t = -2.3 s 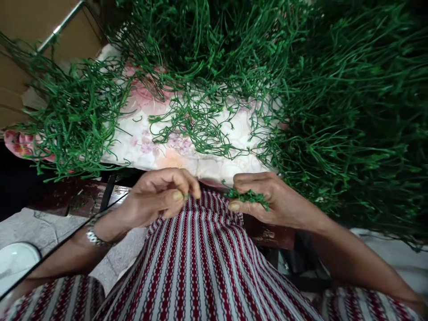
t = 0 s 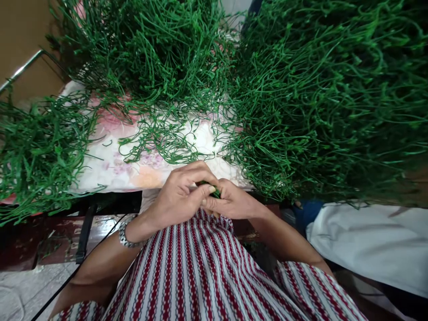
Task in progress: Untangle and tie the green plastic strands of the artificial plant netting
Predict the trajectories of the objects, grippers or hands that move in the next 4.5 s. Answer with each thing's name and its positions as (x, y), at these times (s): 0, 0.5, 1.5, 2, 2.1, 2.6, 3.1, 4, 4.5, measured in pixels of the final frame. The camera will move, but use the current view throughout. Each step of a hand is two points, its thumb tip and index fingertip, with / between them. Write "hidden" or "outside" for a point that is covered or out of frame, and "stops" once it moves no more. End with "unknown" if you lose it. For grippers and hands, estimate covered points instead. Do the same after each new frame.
small bunch of green plastic strands: (213, 190) (215, 193) (232, 182) (240, 181) (240, 181) (243, 187) (247, 182) (278, 182) hidden
left hand: (212, 185)/(221, 187) (206, 183)/(216, 171) (228, 169)/(232, 162) (238, 175)/(240, 171) (241, 175)/(243, 170) (253, 174)/(248, 174) (247, 180)/(244, 184) (285, 186)/(272, 192) (316, 103)/(315, 102)
right hand: (200, 200)/(208, 205) (220, 182)/(210, 190) (240, 175)/(231, 180) (245, 179)/(241, 179) (248, 179)/(244, 178) (250, 179)/(251, 177) (250, 183)/(252, 183) (286, 188)/(285, 195) (292, 152)/(307, 127)

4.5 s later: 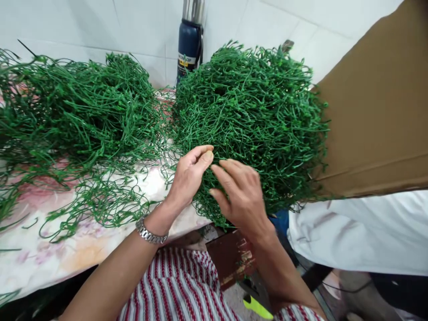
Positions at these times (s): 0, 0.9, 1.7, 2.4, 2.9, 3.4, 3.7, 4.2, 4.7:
tangled bunch of green plastic strands: (112, 202) (112, 202) (114, 204) (131, 202) (210, 182) (129, 231) (119, 267) (115, 221) (137, 219)
left hand: (212, 150)/(215, 146) (71, 228)/(80, 218) (109, 230)/(116, 217) (108, 225)/(110, 208) (112, 197)/(101, 170) (124, 211)/(131, 187) (113, 223)/(124, 227) (64, 229)/(72, 227) (105, 235)/(116, 212)
right hand: (215, 186)/(217, 165) (143, 222)/(132, 207) (127, 210)/(123, 213) (138, 186)/(135, 188) (215, 168)/(214, 174) (129, 203)/(141, 206) (94, 240)/(108, 235) (160, 172)/(145, 171) (147, 208)/(149, 201)

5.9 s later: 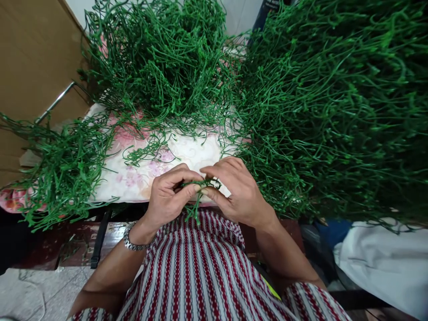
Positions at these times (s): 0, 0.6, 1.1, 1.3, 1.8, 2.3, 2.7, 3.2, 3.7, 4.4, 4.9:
tangled bunch of green plastic strands: (203, 190) (199, 192) (209, 200) (211, 198) (213, 201) (213, 220) (201, 228) (198, 195) (202, 191) (211, 196) (207, 224)
left hand: (201, 186)/(203, 182) (204, 186)/(208, 185) (208, 197)/(202, 206) (208, 197)/(205, 205) (206, 203)/(204, 207) (198, 214)/(198, 224) (192, 218)/(194, 231) (197, 188)/(199, 181) (198, 188)/(201, 184) (203, 196)/(204, 200) (198, 216)/(194, 227)
right hand: (202, 191)/(201, 172) (207, 199)/(207, 190) (215, 195)/(213, 191) (215, 196)/(212, 192) (212, 201)/(212, 200) (223, 221)/(222, 223) (244, 219)/(243, 226) (208, 198)/(206, 193) (205, 196)/(204, 189) (211, 199)/(209, 195) (211, 223)/(217, 222)

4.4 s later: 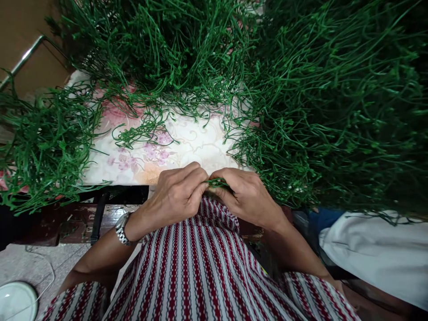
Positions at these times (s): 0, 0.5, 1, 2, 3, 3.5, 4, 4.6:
tangled bunch of green plastic strands: (213, 184) (208, 212) (192, 195) (198, 163) (207, 169) (207, 177) (212, 177) (197, 176)
left hand: (204, 184)/(205, 187) (198, 205)/(193, 216) (176, 182)/(183, 174) (203, 148)/(199, 150) (210, 161)/(208, 162) (211, 167)/(208, 168) (216, 172)/(213, 173) (204, 153)/(198, 155)
right hand: (213, 187)/(211, 182) (211, 212)/(218, 210) (327, 155)/(320, 149) (284, 137)/(286, 127) (220, 176)/(209, 169) (207, 179)/(209, 188) (203, 181)/(210, 181) (212, 176)/(204, 181)

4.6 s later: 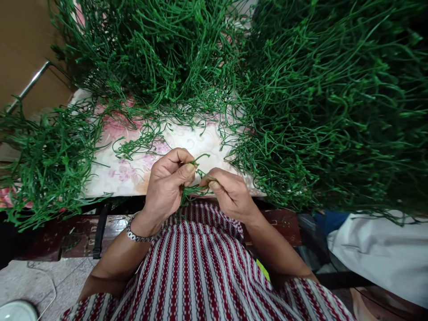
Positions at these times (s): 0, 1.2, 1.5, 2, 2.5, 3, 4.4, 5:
tangled bunch of green plastic strands: (194, 185) (193, 172) (194, 169) (196, 176) (198, 179) (197, 180) (229, 241) (218, 220)
left hand: (198, 163)/(193, 164) (196, 148)/(192, 149) (198, 147)/(194, 145) (194, 169)/(197, 158) (196, 178)/(193, 179) (196, 183)/(190, 189) (213, 236)/(198, 250) (211, 220)/(194, 230)
right hand: (208, 184)/(202, 189) (311, 149)/(344, 121) unknown

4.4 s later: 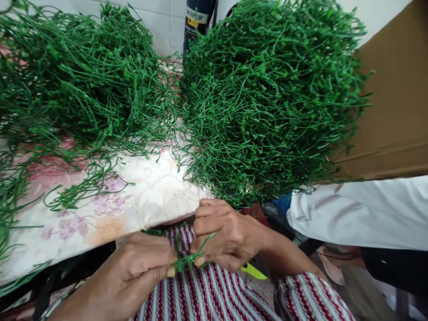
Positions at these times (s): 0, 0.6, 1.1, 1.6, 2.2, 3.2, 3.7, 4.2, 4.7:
tangled bunch of green plastic strands: (187, 259) (178, 242) (177, 293) (165, 239) (158, 212) (154, 216) (136, 229) (154, 202) (155, 208)
left hand: (172, 261)/(160, 284) (171, 245)/(155, 263) (167, 282)/(139, 302) (139, 255)/(131, 281) (153, 215)/(153, 218) (155, 206)/(151, 210) (137, 186)/(130, 191) (157, 188)/(148, 192) (151, 184)/(143, 189)
right hand: (199, 264)/(200, 256) (176, 247)/(187, 246) (183, 282)/(206, 263) unknown

